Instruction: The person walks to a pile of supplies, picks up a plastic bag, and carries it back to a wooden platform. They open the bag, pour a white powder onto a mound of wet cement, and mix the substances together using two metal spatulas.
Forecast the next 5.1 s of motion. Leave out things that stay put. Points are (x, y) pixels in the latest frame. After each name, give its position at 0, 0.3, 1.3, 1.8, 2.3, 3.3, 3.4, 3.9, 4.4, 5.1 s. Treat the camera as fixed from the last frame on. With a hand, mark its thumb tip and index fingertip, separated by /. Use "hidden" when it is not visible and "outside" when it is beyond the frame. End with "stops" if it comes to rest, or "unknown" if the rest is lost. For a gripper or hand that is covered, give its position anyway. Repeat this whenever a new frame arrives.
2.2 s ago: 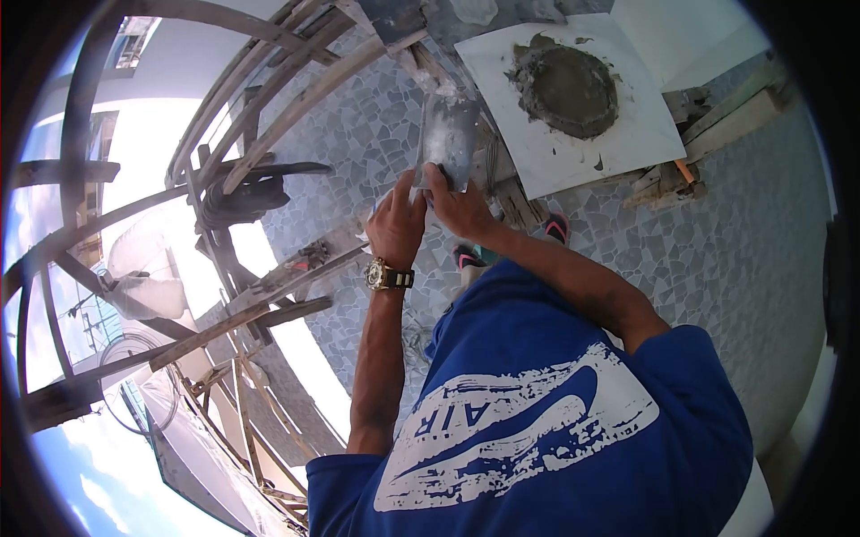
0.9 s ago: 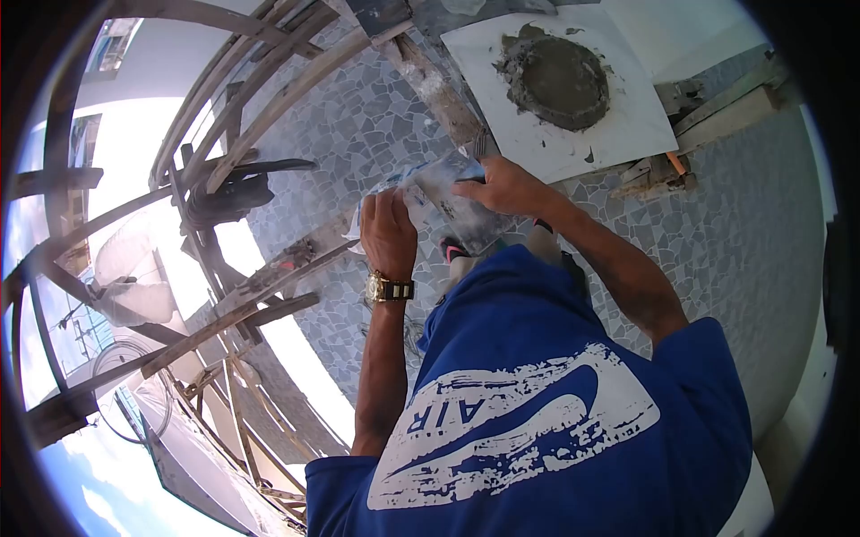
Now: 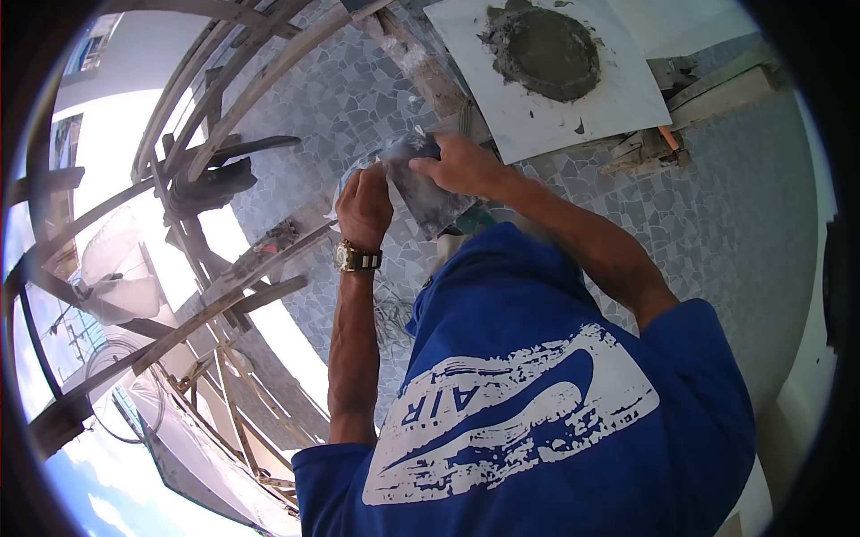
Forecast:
clear plastic bag of powder: (363, 172) (370, 162) (390, 166) (388, 167) (390, 167) (393, 143) (401, 148) (414, 156) (407, 159) (383, 188)
flat metal spatula: (426, 185) (419, 178) (448, 179) (433, 176) (431, 176) (423, 180) (425, 184) (470, 123) (647, 99) (648, 94)
left hand: (377, 176)/(381, 168) (374, 165)/(376, 161) (375, 165)/(371, 162) (379, 162)/(366, 159) (377, 160)/(372, 156) (377, 170)/(380, 164) (378, 167)/(381, 161) (375, 154)/(373, 151) (378, 149)/(374, 144) (370, 151)/(369, 150)
right hand: (415, 164)/(421, 160) (408, 155)/(416, 151) (435, 158)/(446, 149) (420, 156)/(437, 152) (423, 156)/(433, 152) (410, 151)/(419, 144) (414, 154)/(427, 148) (484, 101)/(495, 105) (652, 85)/(673, 96) (388, 159)/(381, 148)

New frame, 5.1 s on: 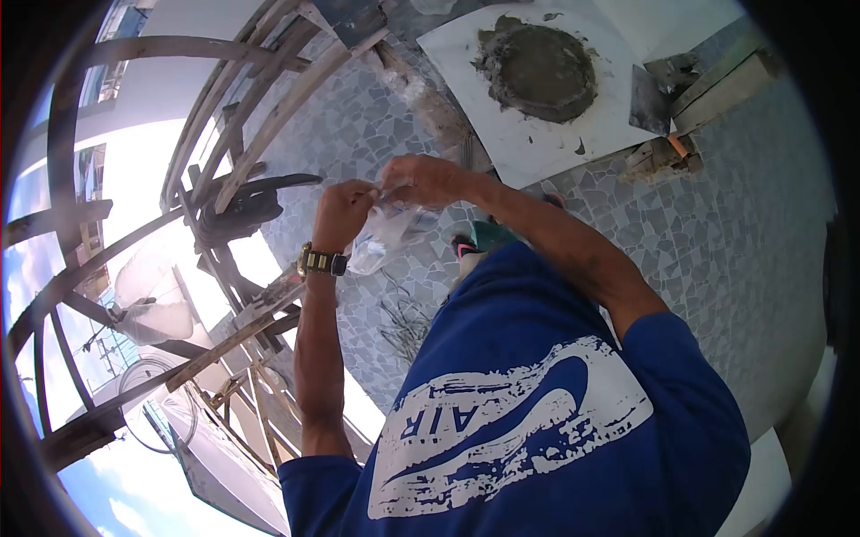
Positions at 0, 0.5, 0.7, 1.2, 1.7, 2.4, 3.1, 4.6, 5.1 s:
clear plastic bag of powder: (388, 228) (386, 233) (385, 230) (397, 222) (388, 235) (377, 225) (376, 223) (368, 221) (380, 212)
left hand: (373, 194)/(373, 192) (376, 195)/(374, 193) (375, 191)/(372, 190) (368, 189)/(367, 194) (378, 190)/(366, 199) (278, 231)/(277, 235) (358, 260)/(337, 232) (352, 249)/(338, 233) (365, 233)/(362, 228)
right hand: (391, 200)/(385, 189) (390, 200)/(387, 194) (388, 195)/(388, 190) (387, 192)/(389, 190) (388, 193)/(390, 190) (390, 182)/(388, 180) (394, 180)/(386, 179) (413, 173)/(402, 182) (412, 174)/(406, 164)

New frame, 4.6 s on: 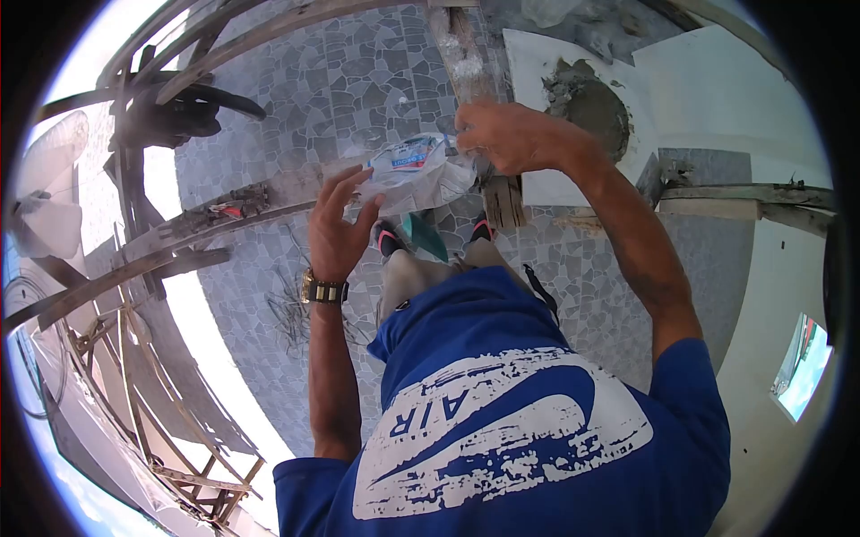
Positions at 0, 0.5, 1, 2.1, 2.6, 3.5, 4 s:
clear plastic bag of powder: (417, 172) (436, 169) (480, 177) (618, 159) (641, 163) (614, 152) (613, 147)
left hand: (380, 197)/(371, 171) (402, 185)/(402, 177) (450, 177)/(462, 173) (670, 127)/(654, 116) (704, 127)/(674, 101) (636, 157)/(601, 125) (620, 144)/(586, 116)
right hand: (495, 149)/(474, 150) (497, 149)/(487, 136) (516, 169)/(489, 155) (607, 195)/(572, 171) (626, 194)/(591, 171) (621, 181)/(583, 175) (635, 182)/(591, 167)

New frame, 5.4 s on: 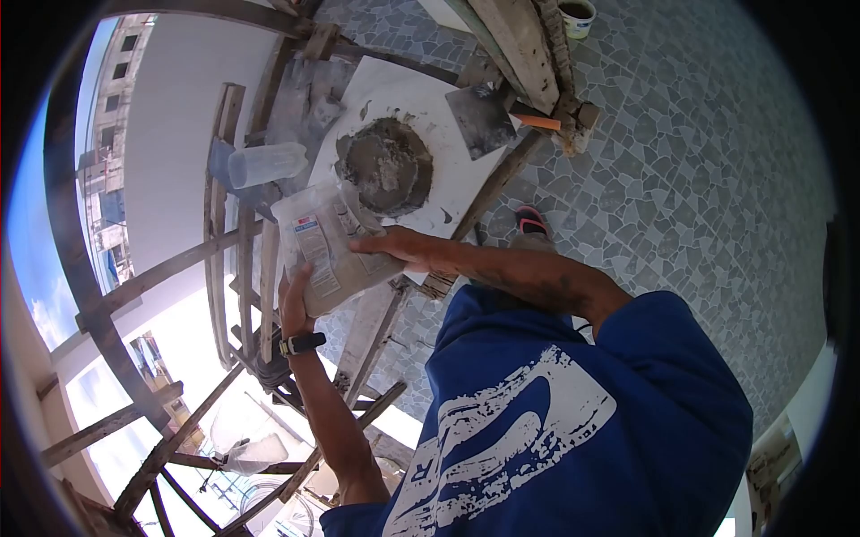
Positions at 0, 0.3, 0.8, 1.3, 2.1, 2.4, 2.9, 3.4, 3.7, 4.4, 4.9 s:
clear plastic bag of powder: (336, 246) (333, 245) (327, 237) (321, 227) (320, 214) (320, 212) (321, 211) (316, 211) (316, 205) (327, 210) (331, 228)
left hand: (306, 266)/(306, 253) (299, 267)/(298, 251) (295, 258)/(297, 245) (285, 248)/(287, 237) (288, 238)/(288, 226) (284, 233)/(289, 224) (286, 233)/(286, 222) (282, 232)/(283, 221) (280, 227)/(280, 215) (292, 229)/(287, 210) (298, 248)/(288, 229)
right hand: (354, 243)/(347, 252) (354, 226)/(343, 247) (344, 214)/(336, 235) (333, 205)/(325, 226) (333, 197)/(324, 215) (334, 192)/(325, 212) (351, 176)/(328, 198) (344, 184)/(326, 206) (342, 181)/(324, 204) (357, 186)/(334, 200) (358, 203)/(334, 215)

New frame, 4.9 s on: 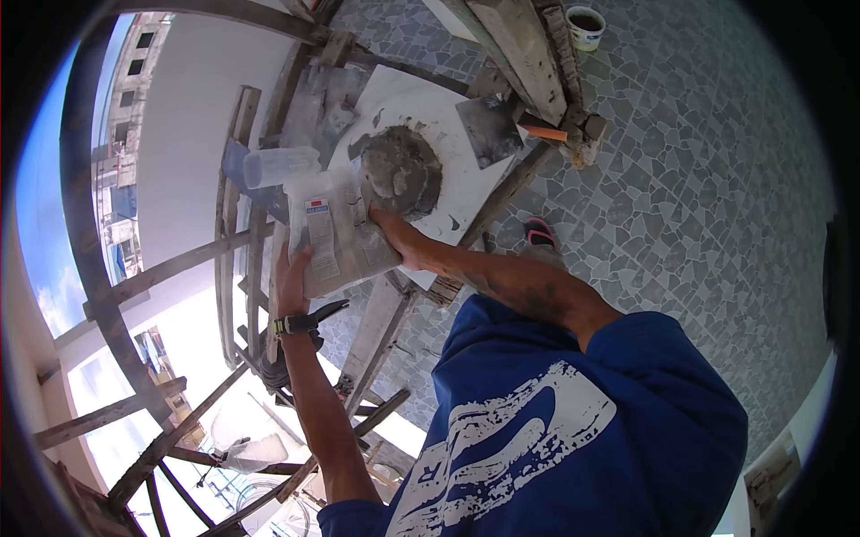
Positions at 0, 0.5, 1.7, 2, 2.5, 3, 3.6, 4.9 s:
clear plastic bag of powder: (341, 230) (340, 255) (344, 250) (349, 251) (361, 250) (364, 250) (358, 239) (331, 194)
left hand: (309, 248)/(300, 230) (311, 276)/(305, 259) (313, 271)/(308, 254) (317, 272)/(311, 254) (330, 272)/(323, 251) (330, 270)/(324, 250) (325, 260)/(317, 239) (294, 211)/(293, 196)
right hand: (369, 207)/(345, 217) (365, 228)/(347, 246) (366, 229)/(349, 244) (374, 230)/(356, 244) (390, 231)/(371, 242) (393, 234)/(373, 241) (387, 222)/(369, 233) (357, 176)/(345, 191)

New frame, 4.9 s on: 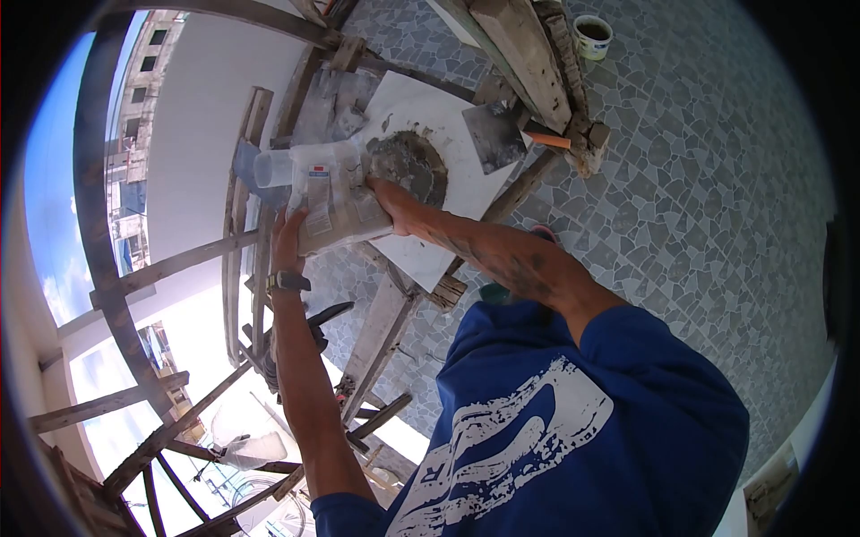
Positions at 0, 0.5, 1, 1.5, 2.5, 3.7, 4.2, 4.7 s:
clear plastic bag of powder: (339, 195) (339, 194) (343, 191) (337, 205) (366, 321) (366, 438) (282, 209) (260, 130)
left hand: (303, 210)/(302, 196) (303, 207)/(303, 194) (306, 204)/(307, 189) (306, 227)/(301, 212) (316, 345)/(329, 332) (344, 432)/(343, 419) (280, 240)/(250, 243) (280, 188)/(273, 190)
right hand: (365, 178)/(353, 193) (367, 176)/(354, 191) (372, 174)/(359, 189) (364, 184)/(354, 197) (379, 288)/(386, 284) (362, 422)/(355, 424) (251, 177)/(253, 173) (244, 113)/(246, 108)

